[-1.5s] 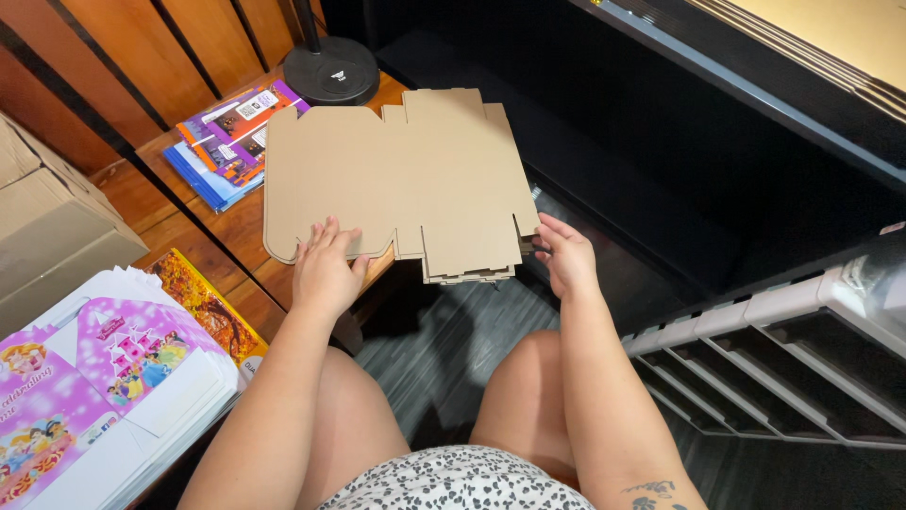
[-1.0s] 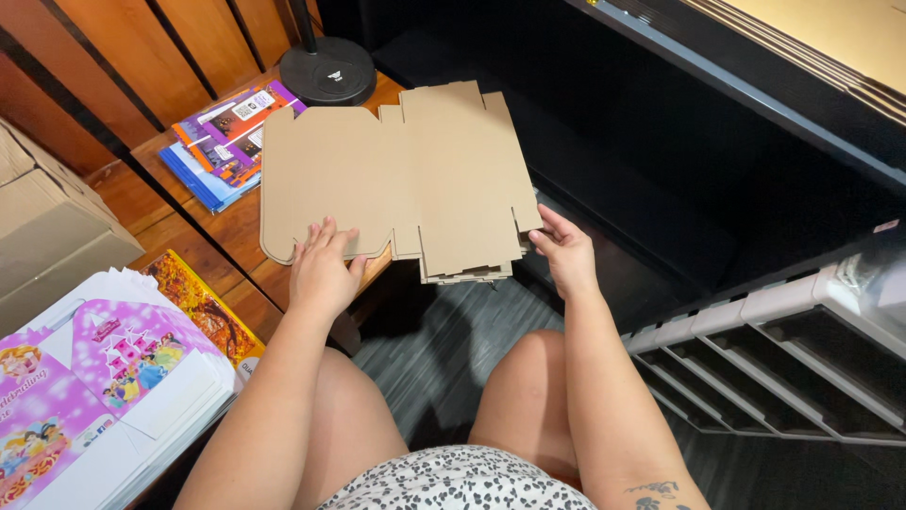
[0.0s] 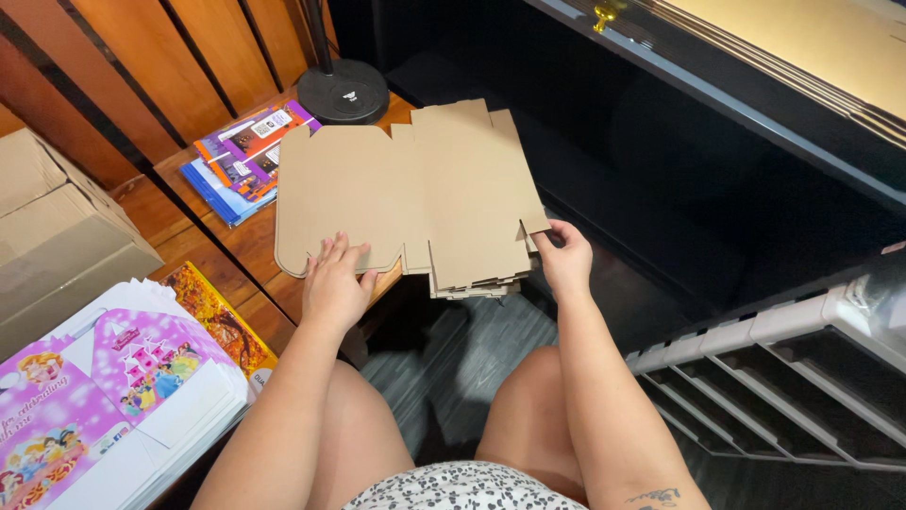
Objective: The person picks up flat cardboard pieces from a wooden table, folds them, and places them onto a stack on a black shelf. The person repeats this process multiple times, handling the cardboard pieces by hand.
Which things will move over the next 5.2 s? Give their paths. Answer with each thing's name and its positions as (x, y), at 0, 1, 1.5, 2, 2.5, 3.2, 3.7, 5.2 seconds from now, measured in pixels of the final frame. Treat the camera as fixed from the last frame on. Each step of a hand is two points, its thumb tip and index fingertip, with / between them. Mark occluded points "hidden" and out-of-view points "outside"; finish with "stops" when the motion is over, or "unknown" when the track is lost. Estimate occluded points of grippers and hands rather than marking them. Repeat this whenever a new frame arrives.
brown die-cut cardboard box blank: (411, 194) (383, 190) (370, 199) (364, 191) (388, 189) (393, 198) (378, 190) outside
left hand: (374, 273)/(366, 248) (320, 219)/(333, 219) (334, 236)/(312, 234) (341, 245)/(316, 239) (318, 217)/(304, 228) (316, 195)/(301, 204) (320, 200)/(302, 209) (640, 25)/outside
right hand: (528, 226)/(540, 219) (419, 205)/(411, 180) (414, 224)/(430, 217) (416, 227)/(425, 201) (461, 232)/(465, 202) (568, 197)/(497, 204) (433, 242)/(443, 235) outside

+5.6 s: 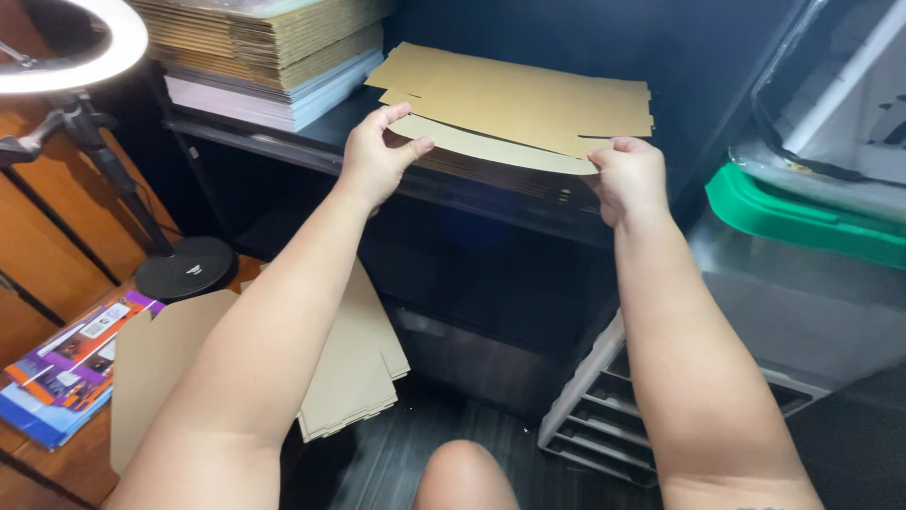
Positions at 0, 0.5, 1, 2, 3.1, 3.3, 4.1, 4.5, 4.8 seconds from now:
brown die-cut cardboard box blank: (512, 106) (501, 131) (491, 136) stops
left hand: (437, 140)/(407, 105) (425, 149)/(404, 121) (420, 159)/(405, 141) (415, 157)/(409, 150) (402, 151)/(385, 140) (408, 153)/(391, 131) (412, 156)/(420, 151) (413, 158)/(421, 154) (395, 165)/(390, 139)
right hand: (592, 151)/(604, 143) (571, 147)/(585, 145) (554, 174)/(581, 160) (561, 185)/(562, 179) (553, 203)/(580, 179) (551, 192)/(574, 165) (546, 194)/(548, 188) (544, 196)/(546, 195) (536, 189)/(549, 176)

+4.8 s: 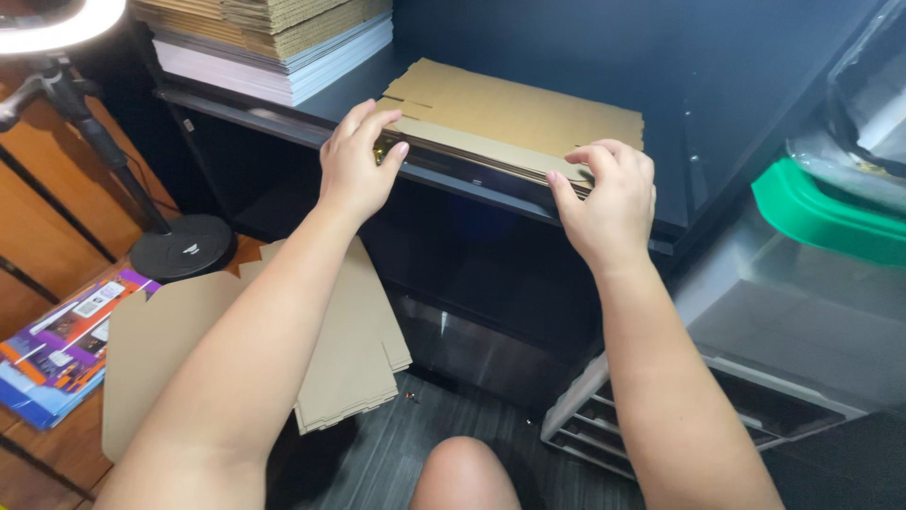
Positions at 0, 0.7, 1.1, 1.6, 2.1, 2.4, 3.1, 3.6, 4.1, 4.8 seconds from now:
brown die-cut cardboard box blank: (510, 119) (343, 155) stops
brown die-cut cardboard box blank: (300, 347) (300, 347) (300, 347) (300, 347) (174, 369) (172, 372) (166, 373) (142, 373) (141, 361) (111, 374)
left hand: (402, 146)/(398, 116) (235, 403)/(227, 385) (237, 423)/(225, 395) (208, 418)/(191, 401) (151, 450)/(116, 443) (146, 451)/(107, 442) (142, 446)/(105, 434) (69, 409)/(81, 402) (111, 348)/(115, 341) (140, 331)/(150, 326)
right hand: (556, 177)/(572, 163) (346, 337)/(345, 326) (285, 386)/(287, 361) (275, 394)/(285, 364) (273, 395)/(284, 363) (271, 395)/(282, 364) (271, 395)/(282, 364) (270, 394)/(281, 363) (256, 405)/(279, 360) (207, 378)/(219, 335)

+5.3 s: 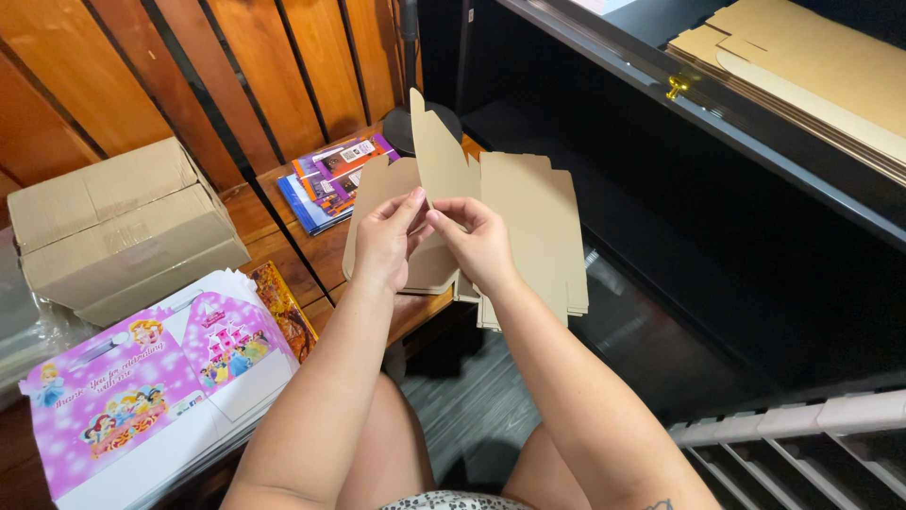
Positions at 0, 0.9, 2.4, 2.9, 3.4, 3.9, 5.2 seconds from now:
brown die-cut cardboard box blank: (474, 213) (516, 201) (540, 227) (513, 188) (479, 193) (467, 200) (871, 38)
brown die-cut cardboard box blank: hidden (458, 225) (596, 246) stops
left hand: (423, 188)/(422, 197) (350, 231)/(337, 209) (517, 247)/(500, 236) (516, 227)/(493, 215) (479, 218)/(457, 213) (381, 222)/(356, 213) (659, 53)/(646, 26)
right hand: (428, 215)/(436, 201) (568, 200)/(554, 203) (589, 281)/(614, 279) (633, 258)/(603, 247) (552, 261)/(571, 250) (562, 252)/(575, 241) outside

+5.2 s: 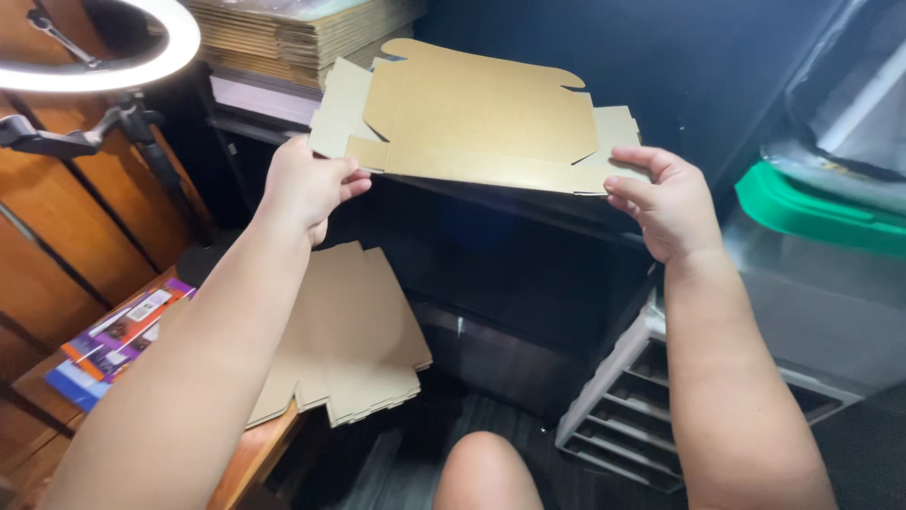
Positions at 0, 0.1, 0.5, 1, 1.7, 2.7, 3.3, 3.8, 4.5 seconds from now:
brown die-cut cardboard box blank: (478, 120) (495, 111) (514, 123) (514, 130) (516, 138) (500, 147) stops
left hand: (348, 161)/(336, 143) (370, 144)/(357, 134) (403, 125)/(394, 126) (405, 132)/(397, 133) (411, 143)/(378, 138) (320, 252)/(280, 235) (284, 395)/(276, 387) (282, 397)/(273, 388) (292, 400)/(281, 383)
right hand: (601, 183)/(618, 152) (612, 177)/(623, 154) (613, 171)/(627, 153) (607, 176)/(618, 161) (603, 185)/(613, 177) (535, 188)/(549, 171) (349, 354)/(345, 332) (299, 403)/(298, 372) (381, 360)/(386, 343)

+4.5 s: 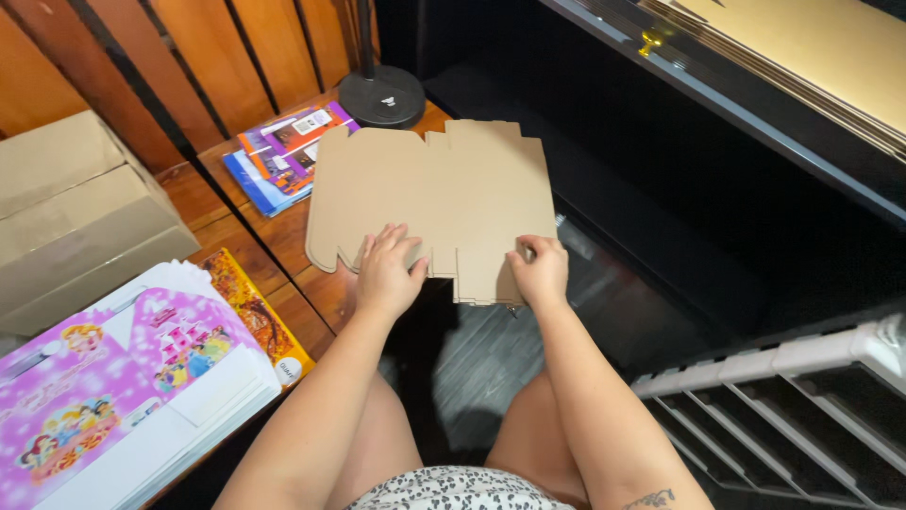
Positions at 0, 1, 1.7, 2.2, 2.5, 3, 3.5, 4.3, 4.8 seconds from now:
brown die-cut cardboard box blank: (432, 205) (435, 205) (446, 198) (428, 199) (402, 192) (400, 196) (425, 192) (424, 208) (395, 175)
left hand: (426, 262)/(420, 242) (425, 263)/(419, 243) (416, 253)/(409, 237) (327, 240)/(317, 224) (352, 243)/(315, 215) (361, 238)/(352, 223) (358, 235)/(348, 221) (385, 214)/(367, 208) (391, 208)/(364, 212)
right hand: (511, 255)/(521, 240) (551, 262)/(566, 257) (595, 205)/(560, 204) (469, 185)/(462, 184) (434, 227)/(447, 212) (452, 226)/(459, 223) (494, 228)/(496, 213) (541, 225)/(518, 232) (461, 238)/(462, 236)

